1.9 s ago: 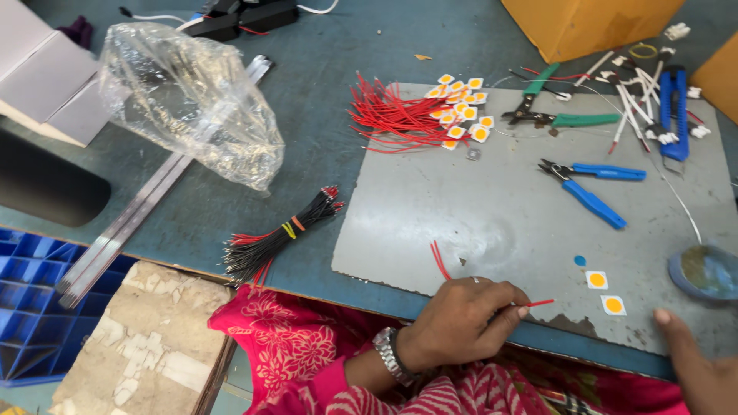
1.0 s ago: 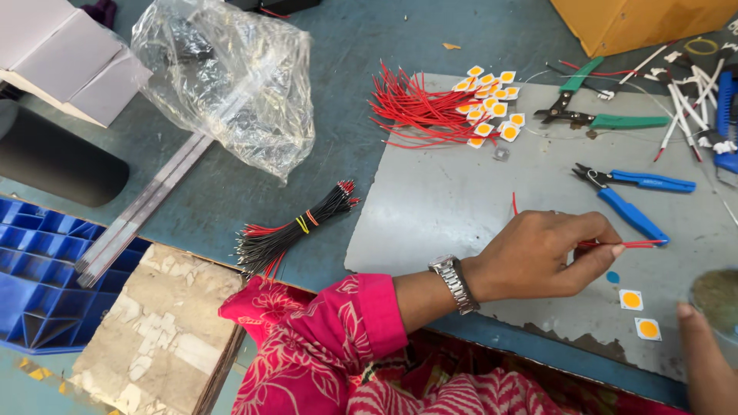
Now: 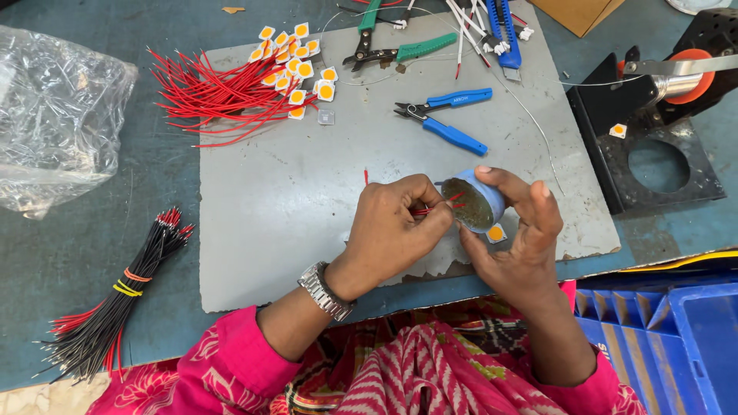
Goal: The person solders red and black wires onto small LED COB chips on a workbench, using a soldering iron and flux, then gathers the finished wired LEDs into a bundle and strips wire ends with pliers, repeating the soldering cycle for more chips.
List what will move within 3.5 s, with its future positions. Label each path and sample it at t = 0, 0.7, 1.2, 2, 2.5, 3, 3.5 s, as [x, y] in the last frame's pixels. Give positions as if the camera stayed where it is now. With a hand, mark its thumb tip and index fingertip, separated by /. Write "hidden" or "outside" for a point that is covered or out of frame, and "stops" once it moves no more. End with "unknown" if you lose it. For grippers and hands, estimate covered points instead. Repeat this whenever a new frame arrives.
small blue flux cup: [472, 201] [523, 187] [472, 214] [563, 195] stops
pair of red wires: [420, 211] [401, 203] [415, 225] [416, 217] [350, 213] [353, 232] [377, 253]
white and yellow LED chip: [472, 212] [472, 212] [472, 212] [472, 212] [458, 216] [412, 238] [413, 238]
left hand: [443, 210]/[435, 211] [427, 202]/[422, 208] [439, 228]/[428, 228] [444, 215]/[434, 215] [383, 209]/[376, 210] [381, 238]/[378, 235] [389, 260]/[391, 246]
right hand: [461, 222]/[536, 184] [499, 212]/[615, 168] [459, 242]/[541, 196] [542, 223]/[648, 170] [464, 251]/[458, 220] [426, 249]/[423, 236] [427, 250]/[427, 239]

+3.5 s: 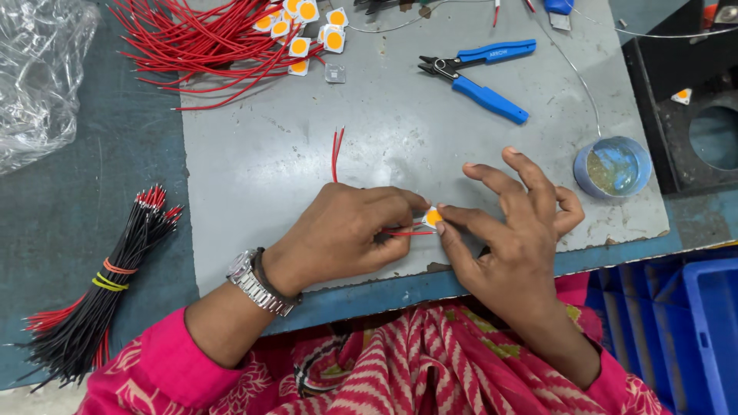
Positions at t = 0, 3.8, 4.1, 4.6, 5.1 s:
pair of red wires: [390, 232] [342, 145] [389, 216] [391, 221] [391, 222]
yellow and blue soldering iron: hidden [596, 187] [611, 239] [584, 242] [578, 238]
left hand: [404, 239]/[405, 224] [411, 213]/[418, 193] [402, 220]/[400, 209] stops
right hand: [444, 227]/[444, 215] [605, 219]/[603, 222] [627, 237]/[620, 239] [572, 222]/[572, 225] [554, 218]/[557, 218]

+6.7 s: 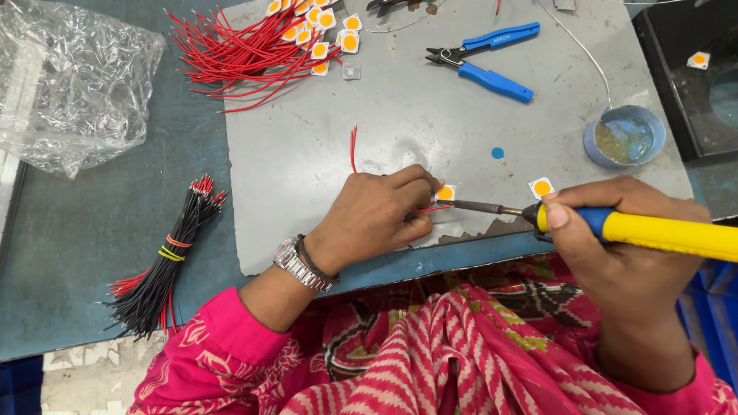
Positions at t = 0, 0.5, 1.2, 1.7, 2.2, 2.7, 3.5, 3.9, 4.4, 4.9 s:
pair of red wires: [417, 211] [422, 208] [422, 209] [420, 208] [396, 179] [351, 168] [368, 178] stops
white and yellow LED chip: [445, 193] [445, 193] [445, 193] [445, 193] [441, 148] [443, 154] stops
white and yellow LED chip: [541, 188] [541, 188] [541, 188] [541, 188] [541, 188] [484, 178] [460, 197] [460, 196] [458, 188] [458, 188]
yellow and blue soldering iron: [588, 222] [595, 224] [585, 224] [620, 222] [648, 185] [538, 157] [533, 160] [522, 161] [659, 189] [638, 233]
left hand: [425, 212]/[426, 202] [427, 213]/[433, 192] [426, 213]/[430, 196] [425, 212]/[433, 191] [423, 188]/[417, 171] [439, 192]/[442, 181] [446, 220]/[450, 201] [445, 220]/[446, 202] [442, 213]/[445, 198] [444, 213]/[447, 199]
right hand: [551, 202]/[562, 197] [557, 200]/[568, 204] [544, 201]/[557, 201] [590, 207]/[594, 210] [602, 186]/[617, 168] [506, 187]/[509, 161] [481, 206]/[508, 169] [478, 208]/[497, 173] [648, 211]/[684, 167] [643, 226]/[644, 213]

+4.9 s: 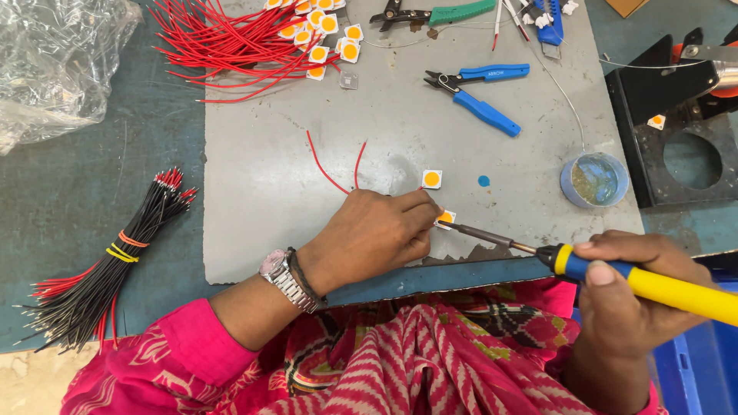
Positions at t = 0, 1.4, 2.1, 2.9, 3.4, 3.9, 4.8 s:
pair of red wires: [351, 188] [352, 189] [350, 188] [378, 206] [310, 144] hidden hidden
bunch of red-wired LED chips: [254, 41] [254, 41] [254, 41] [254, 41] [254, 41] [270, 28] [379, 129]
left hand: [421, 233]/[424, 220] [420, 233]/[423, 222] [419, 232]/[421, 220] [401, 217]/[388, 185] [373, 190]/[364, 177] [318, 14]/outside outside/[372, 399]
right hand: [599, 263]/[599, 251] [591, 243]/[584, 245] [605, 244]/[595, 243] outside unknown

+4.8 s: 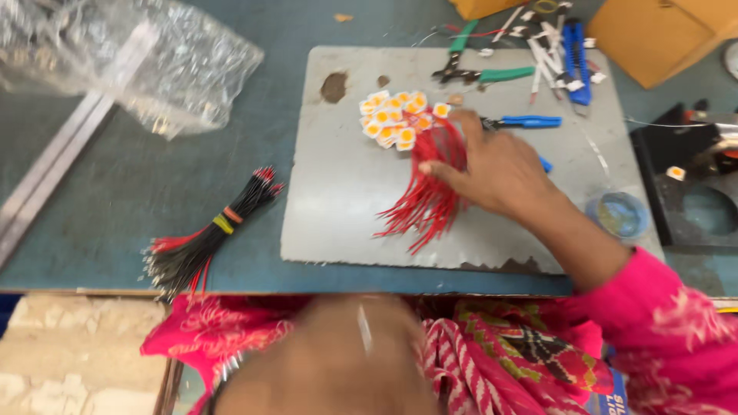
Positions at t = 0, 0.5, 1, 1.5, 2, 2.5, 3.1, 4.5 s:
bunch of red-wired LED chips: [429, 161] [410, 193] [437, 210] stops
banded black and red wire bundle: [219, 227] [219, 227] [219, 227] [224, 212] [296, 287] [316, 272] [329, 275] [333, 276]
right hand: [429, 169]/[459, 113] [435, 186]/[400, 159] [453, 253]/[429, 212] [418, 309]/[389, 295] [363, 293]/[348, 287] [315, 259]/[313, 230] [321, 260]/[323, 232] [327, 262]/[325, 237]

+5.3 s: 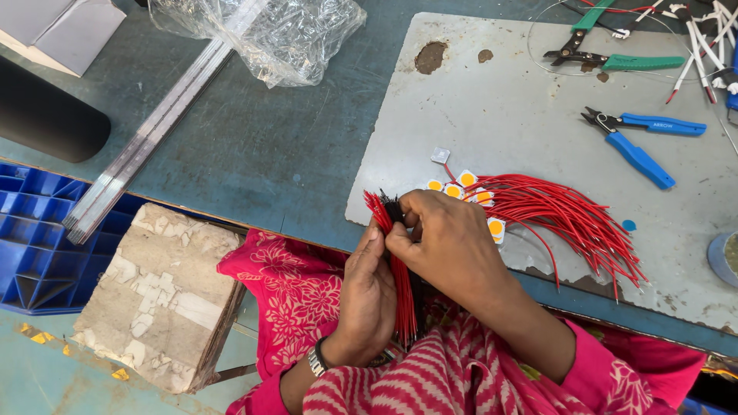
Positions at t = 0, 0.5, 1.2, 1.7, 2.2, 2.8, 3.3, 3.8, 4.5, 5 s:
banded black and red wire bundle: [397, 258] [395, 264] [389, 269] [399, 282] [365, 310] [291, 147] stops
small bunch of black wires: hidden hidden [423, 214] [433, 244] [602, 226] [532, 249] [490, 235] [506, 266] [454, 256] [447, 263]
left hand: [372, 234]/[395, 215] [391, 236]/[390, 213] [393, 231]/[390, 223] [401, 245]/[411, 246] [387, 293]/[381, 279] [472, 228]/[485, 197] [451, 258]/[465, 269] [475, 292]/[485, 276] [437, 274]/[457, 270] [433, 280]/[449, 274]
right hand: [397, 228]/[409, 216] [398, 229]/[397, 223] [414, 224]/[410, 218] [444, 244]/[442, 231] [685, 215]/[670, 197] [604, 238]/[591, 230] [516, 235]/[500, 225] [503, 269]/[511, 215] [452, 265]/[467, 207] [454, 269]/[459, 211]

